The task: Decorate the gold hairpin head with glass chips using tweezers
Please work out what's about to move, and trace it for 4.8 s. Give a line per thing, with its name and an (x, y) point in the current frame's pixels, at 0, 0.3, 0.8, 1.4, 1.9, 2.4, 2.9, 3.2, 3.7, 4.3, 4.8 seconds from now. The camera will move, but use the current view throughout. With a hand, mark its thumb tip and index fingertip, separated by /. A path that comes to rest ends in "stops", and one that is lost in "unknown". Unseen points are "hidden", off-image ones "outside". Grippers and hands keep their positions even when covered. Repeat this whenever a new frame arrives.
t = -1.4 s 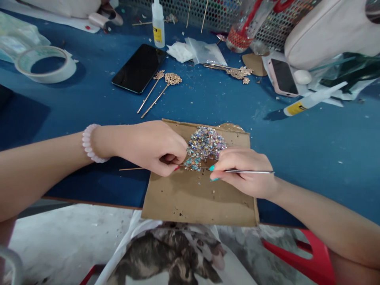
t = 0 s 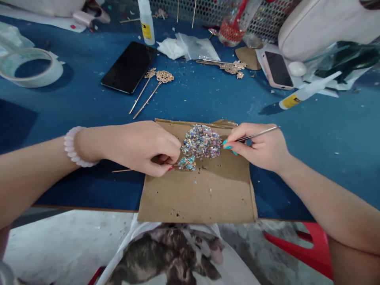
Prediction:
metal tweezers: (246, 138) (240, 144) (240, 144) (248, 139) (246, 139) (245, 139) (245, 140) (245, 140) (245, 142) (244, 143) (247, 139)
right hand: (222, 142)/(226, 148) (217, 147)/(221, 152) (216, 148)/(221, 154) (222, 143)/(227, 149) (225, 144)/(229, 149) (226, 142)/(230, 149) (226, 142)/(230, 149) (225, 144)/(227, 149) (226, 147)/(230, 152) (226, 147)/(230, 152) (223, 144)/(226, 144)

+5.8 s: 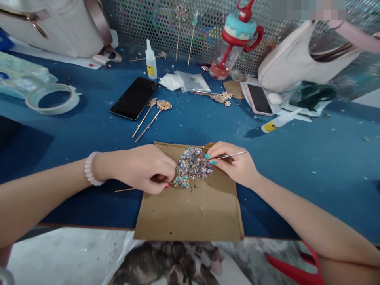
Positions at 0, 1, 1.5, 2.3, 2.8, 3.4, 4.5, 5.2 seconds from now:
metal tweezers: (223, 156) (226, 161) (225, 164) (227, 158) (222, 161) (222, 167) (226, 168) (228, 165)
left hand: (162, 181)/(160, 186) (164, 179)/(162, 185) (166, 175)/(163, 184) stops
right hand: (208, 161)/(208, 161) (212, 164)/(213, 166) (211, 167)/(211, 168) (212, 159)/(212, 163) (206, 166)/(207, 167) (207, 169)/(207, 171) (210, 167)/(211, 171) (213, 164)/(214, 167)

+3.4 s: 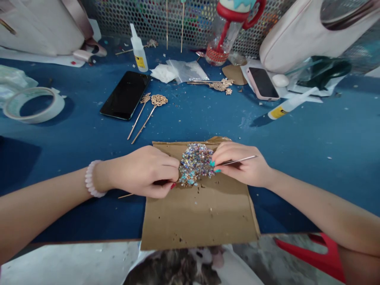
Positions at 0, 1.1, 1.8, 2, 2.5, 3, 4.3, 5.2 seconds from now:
metal tweezers: (231, 162) (235, 163) (237, 159) (239, 158) (239, 160) (237, 159) stops
right hand: (214, 167)/(214, 169) (217, 164)/(219, 168) (220, 159)/(221, 163) (222, 159)/(223, 163) (222, 161)/(222, 165) (220, 160)/(221, 166) (221, 155)/(222, 161) (222, 157)/(222, 163)

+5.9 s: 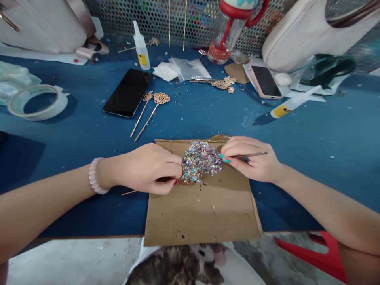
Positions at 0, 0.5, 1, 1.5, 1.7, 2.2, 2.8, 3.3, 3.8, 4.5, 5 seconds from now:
metal tweezers: (240, 156) (240, 157) (240, 156) (240, 156) (240, 157) (240, 157) (240, 156) (239, 156) (239, 156) (240, 158) (239, 164)
right hand: (224, 157)/(224, 161) (224, 157)/(224, 163) (224, 157)/(224, 163) (224, 157)/(224, 163) (223, 157)/(223, 162) (224, 157)/(224, 163) (223, 157)/(223, 162) (223, 159)/(223, 164) (222, 158)/(223, 163) (222, 160)/(223, 165) (221, 168)/(222, 171)

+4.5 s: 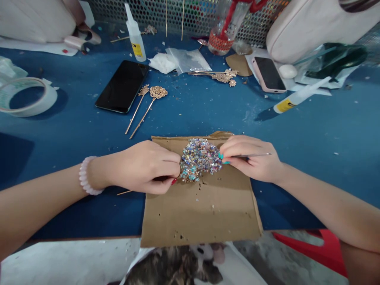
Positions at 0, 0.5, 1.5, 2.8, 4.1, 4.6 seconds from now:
metal tweezers: (241, 156) (240, 163) (242, 159) (244, 162) (230, 169) (230, 182)
gold hairpin decorated with glass chips: (189, 173) (189, 174) (189, 173) (191, 166) stops
right hand: (222, 158)/(223, 163) (221, 166)/(222, 169) (222, 161)/(223, 167) (221, 167)/(221, 170) (211, 172)/(213, 174) (208, 187)/(209, 186)

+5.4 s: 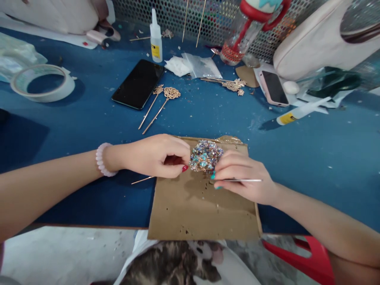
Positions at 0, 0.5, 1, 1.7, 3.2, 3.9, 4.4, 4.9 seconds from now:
metal tweezers: (233, 180) (237, 168) (238, 161) (239, 162) (244, 190) (233, 191) (236, 191) (237, 193)
gold hairpin decorated with glass chips: (201, 161) (199, 161) (199, 161) (199, 162) (192, 178) (188, 183) stops
left hand: (184, 164)/(179, 172) (183, 164)/(179, 172) (184, 165)/(179, 171) (183, 164)/(178, 171) (178, 176)/(175, 182) (176, 172)/(174, 179) (178, 175)/(172, 178) (181, 174)/(172, 177)
right hand: (214, 181)/(216, 179) (216, 170)/(218, 171) (219, 160)/(220, 166) (220, 161)/(221, 166) (215, 191)/(217, 191) (209, 194)/(211, 192) stops

